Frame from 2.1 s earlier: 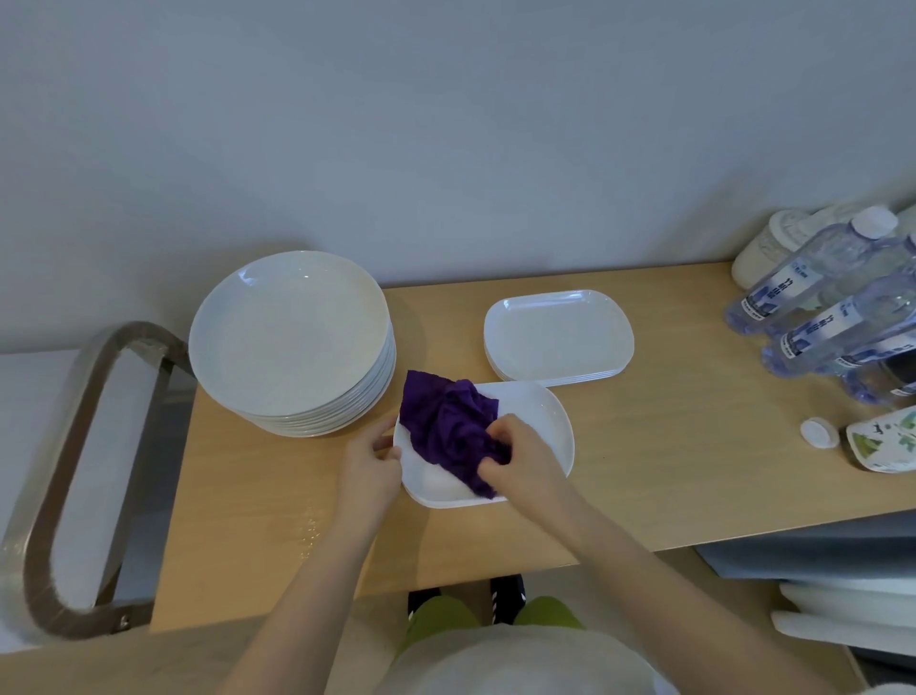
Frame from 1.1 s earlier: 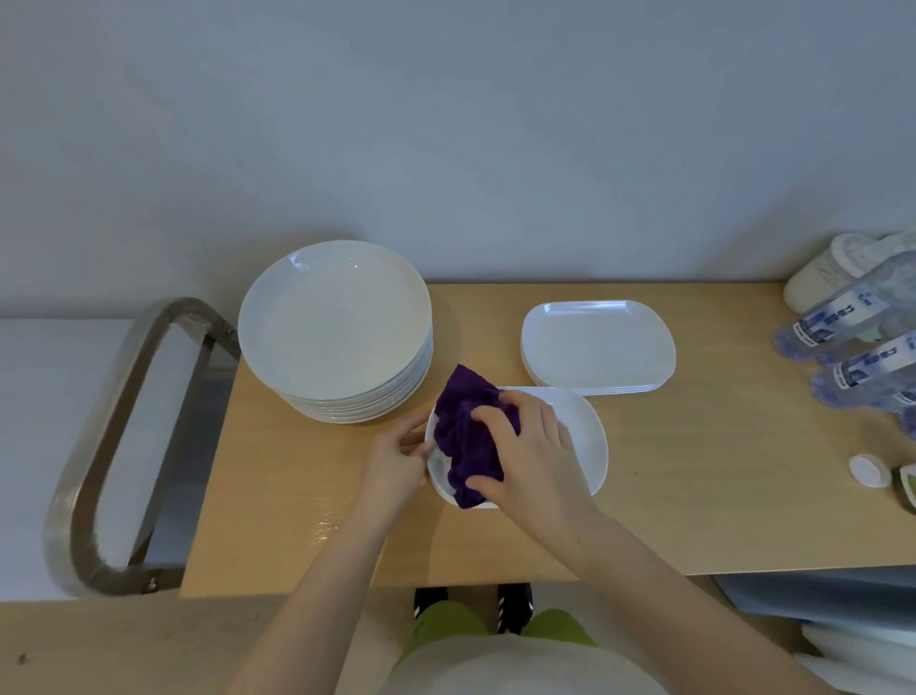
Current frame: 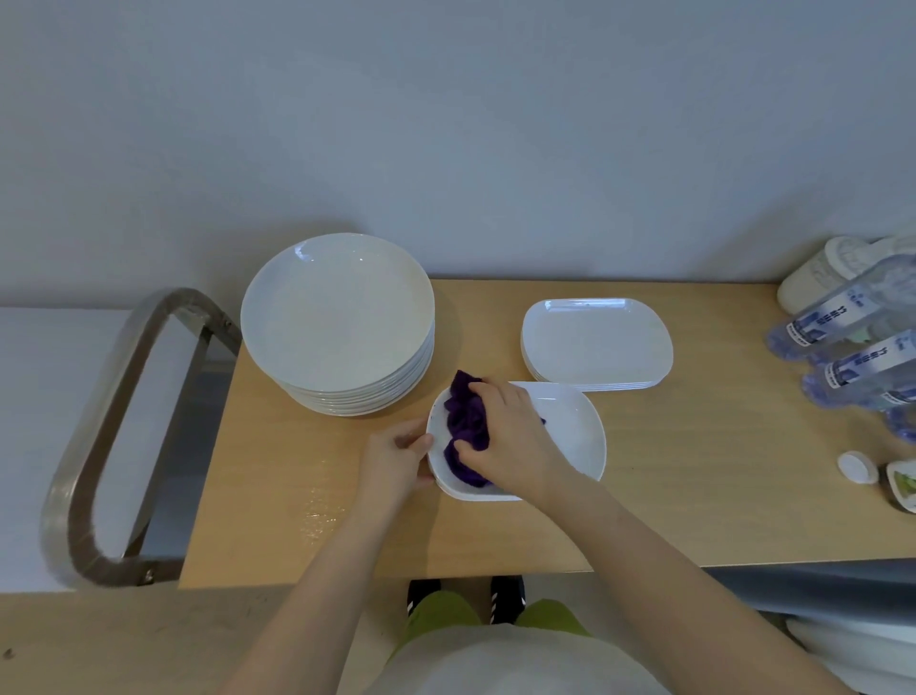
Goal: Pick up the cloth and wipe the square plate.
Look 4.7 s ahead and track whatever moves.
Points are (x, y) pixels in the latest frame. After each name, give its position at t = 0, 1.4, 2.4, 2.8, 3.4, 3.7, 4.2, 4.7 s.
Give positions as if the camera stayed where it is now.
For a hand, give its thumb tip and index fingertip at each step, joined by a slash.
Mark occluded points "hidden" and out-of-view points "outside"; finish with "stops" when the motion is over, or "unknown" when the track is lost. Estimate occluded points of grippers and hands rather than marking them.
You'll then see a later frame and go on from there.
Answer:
purple cloth: (467, 427) (485, 446) (682, 480) (689, 487) (646, 523) (615, 563) (330, 574) (320, 520)
left hand: (429, 436)/(440, 415) (436, 458)/(426, 432) (418, 462)/(428, 436) (418, 476)/(431, 452) (430, 488)/(430, 464) (374, 515)/(386, 493) (256, 562)/(279, 543) (189, 585)/(214, 562)
right hand: (457, 444)/(466, 384) (484, 389)/(483, 378) (685, 454)/(687, 438) (614, 492)/(632, 439) (605, 534)/(611, 465) (584, 568)/(610, 504) (339, 561)/(360, 491) (342, 498)/(378, 446)

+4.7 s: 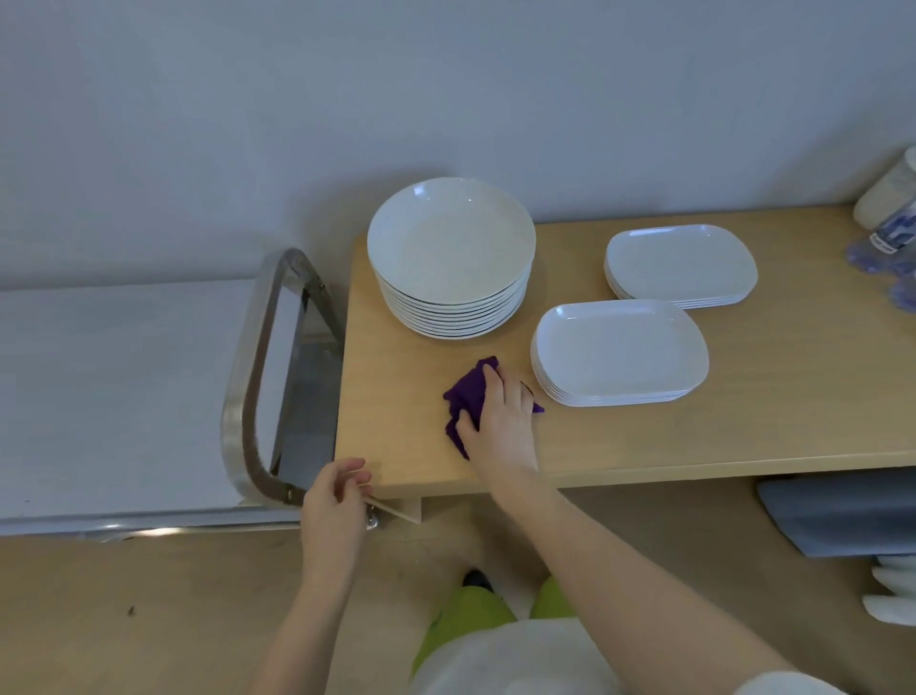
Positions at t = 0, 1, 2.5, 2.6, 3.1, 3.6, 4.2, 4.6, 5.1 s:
purple cloth: (471, 400) (753, 414) (820, 359) (820, 359) (820, 359) (820, 359) (820, 359) (849, 372) (792, 361)
white rounded rectangular plate: (681, 262) (681, 262) (677, 268) (677, 269) (689, 246) (649, 298) (620, 342) (614, 351) (613, 351)
left hand: (347, 480)/(365, 460) (492, 429)/(505, 407) (599, 284)/(604, 286) (602, 281)/(608, 291) (613, 248)/(610, 250) (567, 301)/(587, 288) (544, 339)/(565, 337) (537, 355)/(549, 370) (537, 343)/(535, 327)
right hand: (464, 408)/(490, 363) (735, 436)/(748, 402) (752, 278)/(764, 274) (751, 280)/(765, 277) (771, 261)/(775, 258) (729, 317)/(725, 295) (718, 361)/(703, 356) (747, 351)/(743, 343) (781, 363)/(790, 336)

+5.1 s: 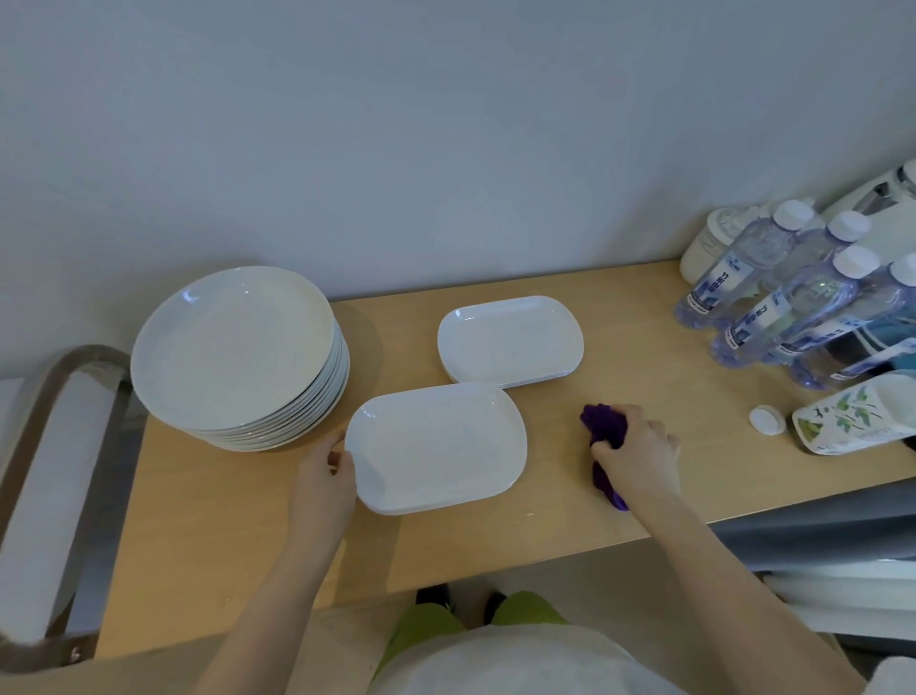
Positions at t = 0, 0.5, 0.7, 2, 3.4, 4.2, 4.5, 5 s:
purple cloth: (605, 444) (381, 442) (385, 455) (395, 410) (464, 424) (378, 413) (474, 414) (365, 435)
left hand: (346, 449)/(352, 427) (357, 467)/(374, 425) (360, 465)/(364, 418) (358, 458)/(359, 420) (361, 461)/(358, 421) (355, 456)/(361, 430) (360, 456)/(355, 422) (351, 469)/(358, 430)
right hand: (602, 442)/(612, 409) (391, 466)/(383, 420) (401, 484)/(384, 439) (412, 427)/(393, 397) (470, 437)/(468, 402) (377, 423)/(379, 392) (462, 402)/(481, 371) (360, 462)/(364, 422)

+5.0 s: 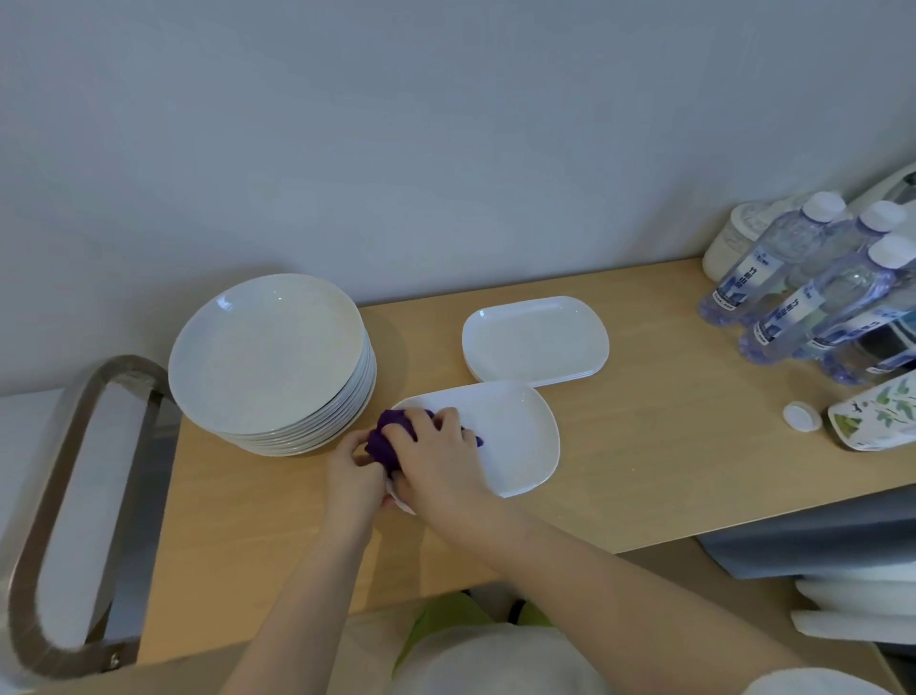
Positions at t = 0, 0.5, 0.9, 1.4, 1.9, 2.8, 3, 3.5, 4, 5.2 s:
purple cloth: (394, 438) (499, 409) (519, 394) (605, 427) (625, 449) (625, 449) (625, 449) (625, 449) (625, 449) (601, 429)
white rounded rectangular plate: (535, 341) (535, 341) (535, 341) (535, 341) (535, 341) (537, 338) (538, 327) (510, 344) (463, 435) (468, 442)
left hand: (383, 473)/(389, 433) (390, 460)/(390, 425) (381, 464)/(387, 425) (433, 401)/(439, 372) (470, 337)/(462, 340) (461, 353)/(460, 351) (461, 352)/(465, 346) (424, 362)/(423, 343) (376, 463)/(380, 437) (386, 463)/(382, 430)
right hand: (392, 465)/(394, 425) (504, 429)/(506, 392) (520, 399)/(524, 364) (600, 424)/(610, 391) (615, 343)/(614, 339) (612, 328)/(616, 333) (614, 314)/(617, 316) (598, 341)/(596, 349) (557, 423)/(561, 432) (602, 440)/(606, 403)

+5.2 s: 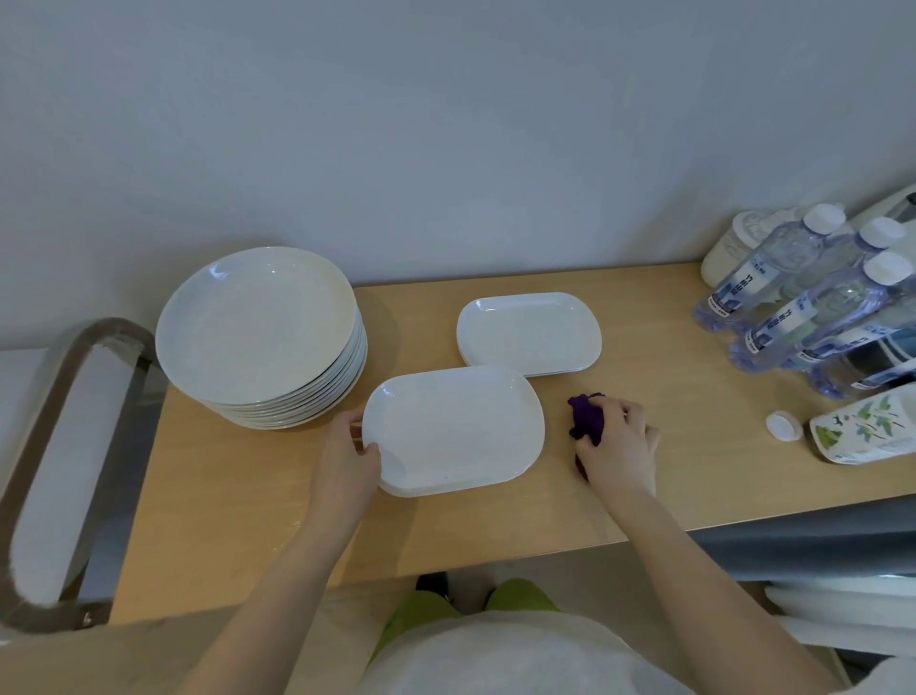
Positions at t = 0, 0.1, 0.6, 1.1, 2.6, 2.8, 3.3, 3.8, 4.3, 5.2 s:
purple cloth: (587, 424) (595, 419) (389, 430) (490, 407) (414, 390) (386, 400) (469, 425) (427, 393) (463, 393) (390, 404)
left hand: (371, 444)/(369, 410) (374, 444)/(369, 409) (374, 440)/(377, 412) (376, 443)/(380, 413) (380, 438)/(376, 421) (352, 418)/(376, 420) (370, 433)/(376, 408) (368, 434)/(386, 432) (366, 433)/(393, 425) (368, 430)/(384, 406)
right hand: (587, 436)/(594, 400) (597, 418)/(600, 387) (404, 441)/(393, 401) (511, 443)/(504, 409) (407, 405)/(406, 372) (376, 427)/(374, 395) (474, 435)/(466, 400) (427, 390)/(431, 367) (469, 377)/(467, 353) (381, 435)/(381, 401)

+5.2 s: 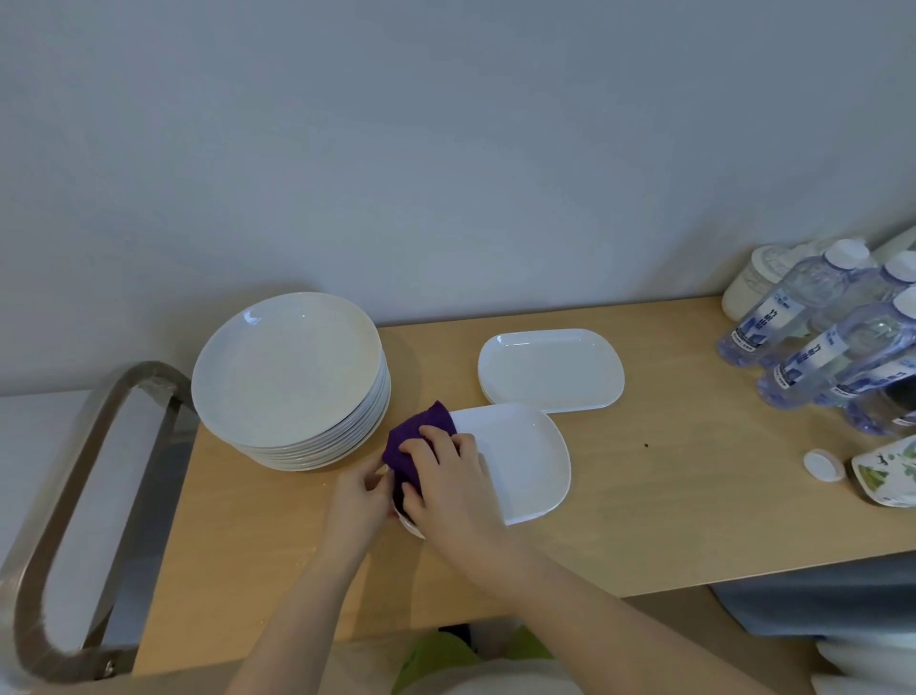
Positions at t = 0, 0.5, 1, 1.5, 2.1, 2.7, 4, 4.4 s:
purple cloth: (414, 444) (516, 439) (507, 430) (607, 444) (614, 490) stops
white rounded rectangular plate: (551, 370) (551, 370) (551, 370) (551, 370) (551, 370) (547, 370) (557, 340) (518, 355)
left hand: (393, 471)/(409, 447) (387, 478)/(417, 458) (382, 481)/(411, 477) (390, 469)/(379, 428) (467, 391)/(476, 373) (488, 366)/(477, 368) (475, 351)/(483, 338) (429, 369)/(429, 355)
right hand: (406, 476)/(405, 441) (526, 449)/(521, 418) (517, 436)/(516, 409) (621, 445)/(623, 415) (635, 419)/(632, 412) (603, 374)/(625, 365) (634, 345)/(639, 346) (603, 349)/(602, 343)

